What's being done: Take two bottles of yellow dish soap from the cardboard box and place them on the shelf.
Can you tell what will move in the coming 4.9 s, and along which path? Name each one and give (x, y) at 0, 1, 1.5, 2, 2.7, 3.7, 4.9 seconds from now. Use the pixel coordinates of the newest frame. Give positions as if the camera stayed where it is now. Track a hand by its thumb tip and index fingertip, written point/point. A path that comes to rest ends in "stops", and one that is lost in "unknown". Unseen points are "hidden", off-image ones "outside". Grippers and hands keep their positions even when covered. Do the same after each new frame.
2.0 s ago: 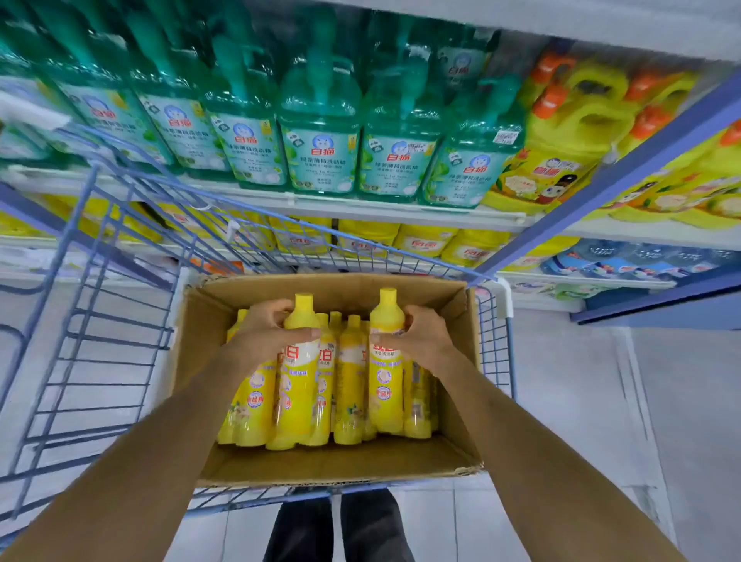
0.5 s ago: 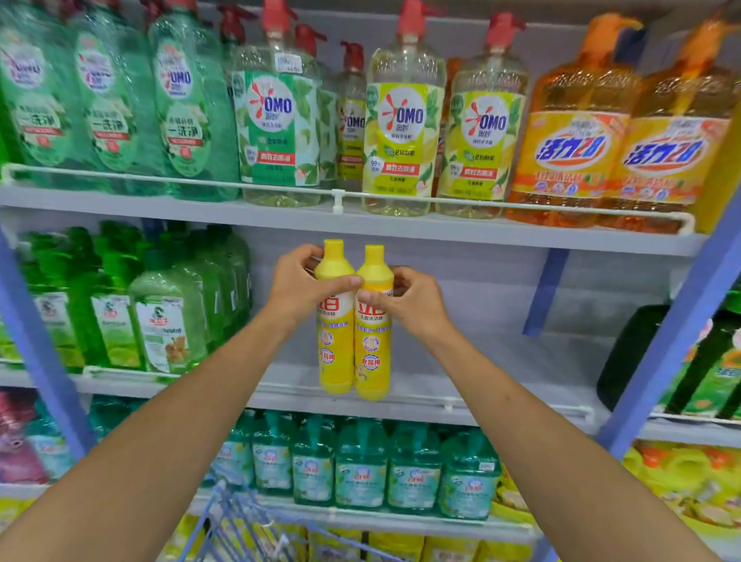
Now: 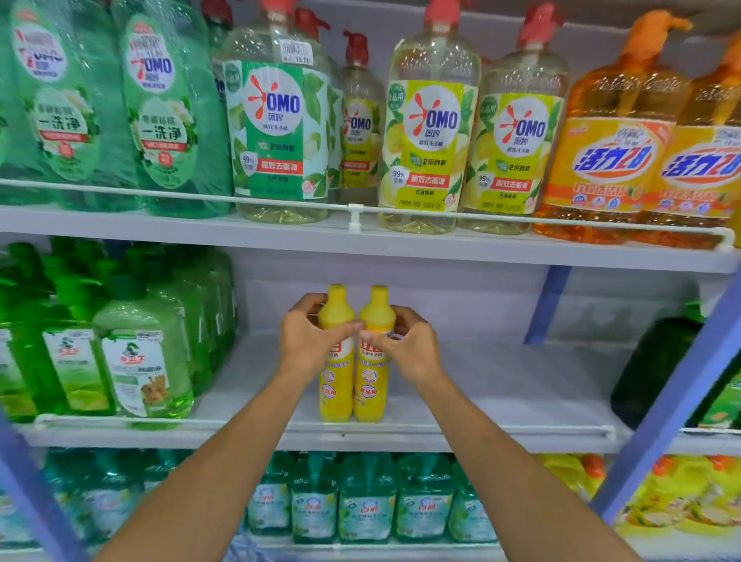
yellow dish soap bottle: (336, 357) (341, 340) (346, 312) (346, 299) stops
yellow dish soap bottle: (373, 357) (374, 340) (374, 314) (372, 299) stops
left hand: (365, 325)/(340, 305) (351, 386)/(337, 359) (353, 354)/(340, 338) (353, 337)/(342, 322) (353, 332)/(340, 318) (356, 333)/(339, 321) (354, 418)/(338, 375)
right hand: (360, 334)/(376, 314) (364, 374)/(376, 350) (365, 351)/(376, 338) (364, 339)/(376, 325) (363, 333)/(374, 320) (365, 334)/(375, 321) (383, 409)/(398, 369)

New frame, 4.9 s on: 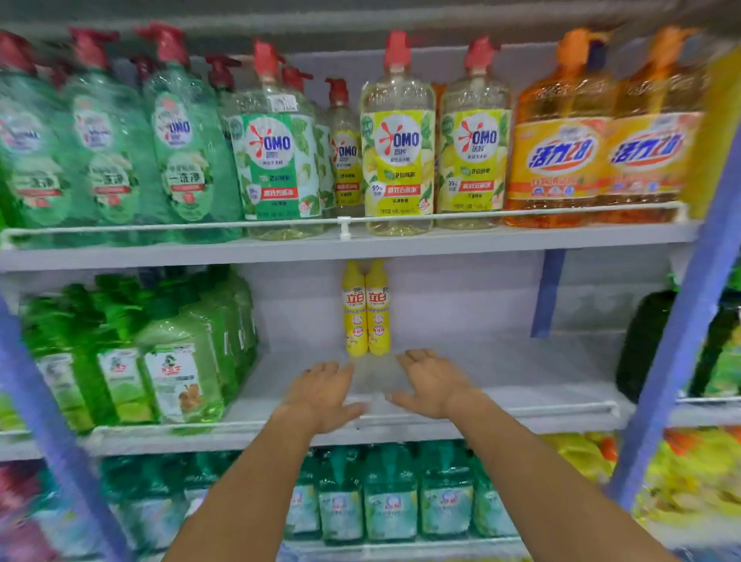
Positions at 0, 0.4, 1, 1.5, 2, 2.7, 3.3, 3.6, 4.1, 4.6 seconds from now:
yellow dish soap bottle: hidden outside outside outside outside outside (317, 511) (312, 398) (352, 341) (352, 345)
yellow dish soap bottle: hidden outside outside outside outside outside (357, 508) (347, 397) (381, 337) (382, 342)
left hand: (363, 406)/(347, 371) (337, 514)/(321, 454) outside outside outside outside (346, 467)/(340, 430) (339, 362)/(332, 330) (366, 325)/(352, 302) (364, 372)/(353, 346)
right hand: (389, 397)/(401, 362) (377, 503)/(399, 443) outside outside outside outside (362, 458)/(375, 424) (349, 351)/(363, 331) (363, 319)/(383, 300) (383, 368)/(391, 345)

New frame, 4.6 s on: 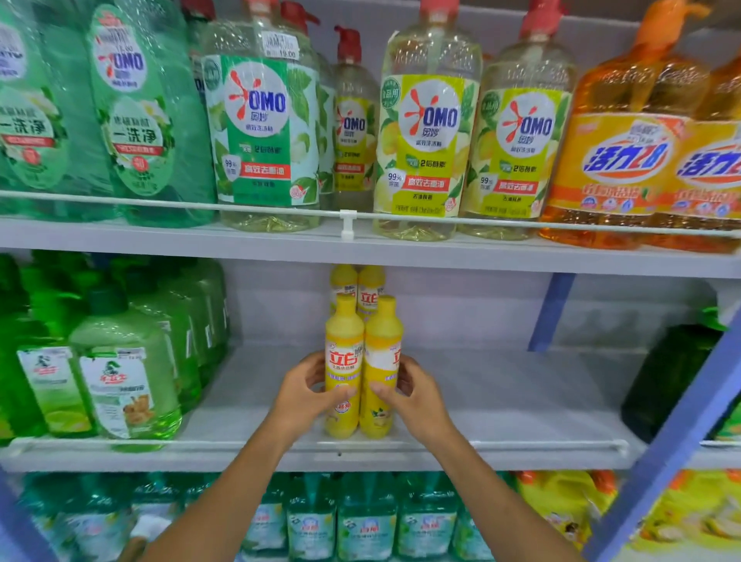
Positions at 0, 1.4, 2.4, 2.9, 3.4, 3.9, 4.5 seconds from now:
yellow dish soap bottle: (343, 369) (342, 344) (342, 320) stops
yellow dish soap bottle: (380, 369) (375, 348) (372, 323) stops
left hand: (352, 392)/(340, 359) (352, 379)/(333, 360) (349, 359)/(337, 341) (347, 358)/(335, 345) (347, 355)/(335, 342) (348, 353)/(335, 341) (342, 362)/(326, 340)
right hand: (374, 388)/(384, 360) (361, 387)/(377, 369) (352, 369)/(369, 356) (357, 364)/(366, 354) (357, 361)/(368, 348) (356, 360)/(368, 348) (370, 367)/(391, 346)

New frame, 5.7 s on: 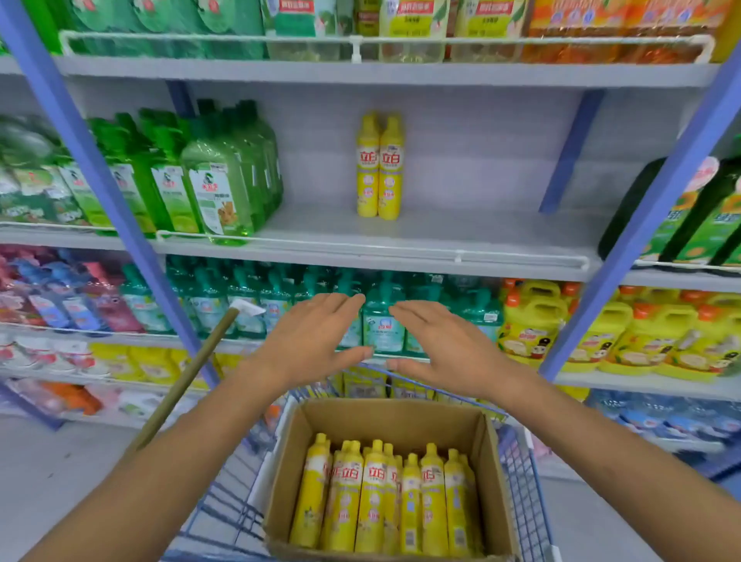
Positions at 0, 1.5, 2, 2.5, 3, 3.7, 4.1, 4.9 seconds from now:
yellow dish soap bottle: (345, 498) (347, 492) (344, 488) (344, 409) (340, 283) (355, 164) (357, 171) (360, 185)
yellow dish soap bottle: (372, 498) (371, 497) (369, 494) (371, 421) (372, 292) (385, 167) (384, 174) (388, 189)
left hand: (375, 347)/(363, 291) (366, 460)/(352, 460) (356, 461)/(347, 450) (356, 397)/(353, 386) (355, 254)/(355, 250) (367, 123)/(361, 128) (367, 130)/(358, 137) (371, 222)/(361, 201)
right hand: (388, 358)/(393, 302) (366, 473)/(380, 458) (362, 471)/(376, 456) (371, 409)/(385, 393) (377, 276)/(388, 258) (384, 149)/(396, 128) (386, 151)/(398, 135) (378, 222)/(392, 201)

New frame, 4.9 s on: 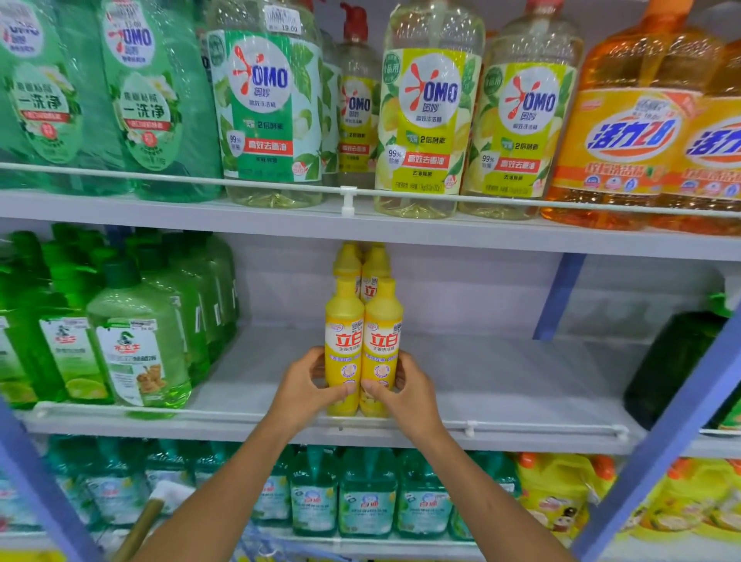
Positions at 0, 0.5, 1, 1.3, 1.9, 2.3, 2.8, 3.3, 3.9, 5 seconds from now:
yellow dish soap bottle: (344, 348) (341, 341) (340, 331) (341, 317) (344, 309) (344, 309) (346, 267) stops
yellow dish soap bottle: (380, 349) (376, 343) (374, 332) (372, 318) (372, 309) (373, 309) (377, 268) stops
left hand: (356, 389)/(342, 357) (353, 377)/(332, 356) (352, 370)/(333, 353) (353, 356)/(333, 344) (356, 346)/(336, 336) (355, 346)/(337, 334) (351, 368)/(337, 349) (338, 451)/(323, 394) outside outside
right hand: (365, 386)/(381, 355) (363, 379)/(384, 360) (356, 374)/(377, 363) (356, 363)/(377, 353) (354, 354)/(374, 343) (356, 352)/(376, 341) (368, 360)/(389, 344) (358, 444)/(372, 384) outside/(354, 552) outside

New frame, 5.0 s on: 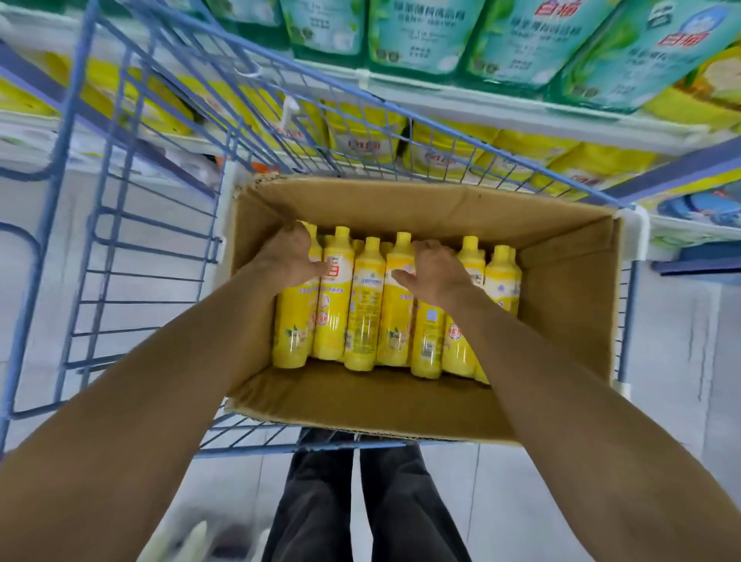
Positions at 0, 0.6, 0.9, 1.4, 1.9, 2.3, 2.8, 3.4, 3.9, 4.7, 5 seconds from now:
yellow dish soap bottle: (296, 304) (314, 308) (314, 307) (312, 248) hidden hidden hidden hidden hidden hidden hidden
yellow dish soap bottle: (397, 304) (396, 307) (393, 313) (398, 241) hidden hidden hidden hidden hidden hidden hidden
left hand: (331, 264)/(307, 247) (337, 273)/(323, 267) (335, 280)/(333, 261) (345, 186)/(336, 115) unknown
right hand: (393, 272)/(417, 255) (387, 276)/(410, 262) (380, 294)/(402, 265) (381, 205)/(427, 136) unknown

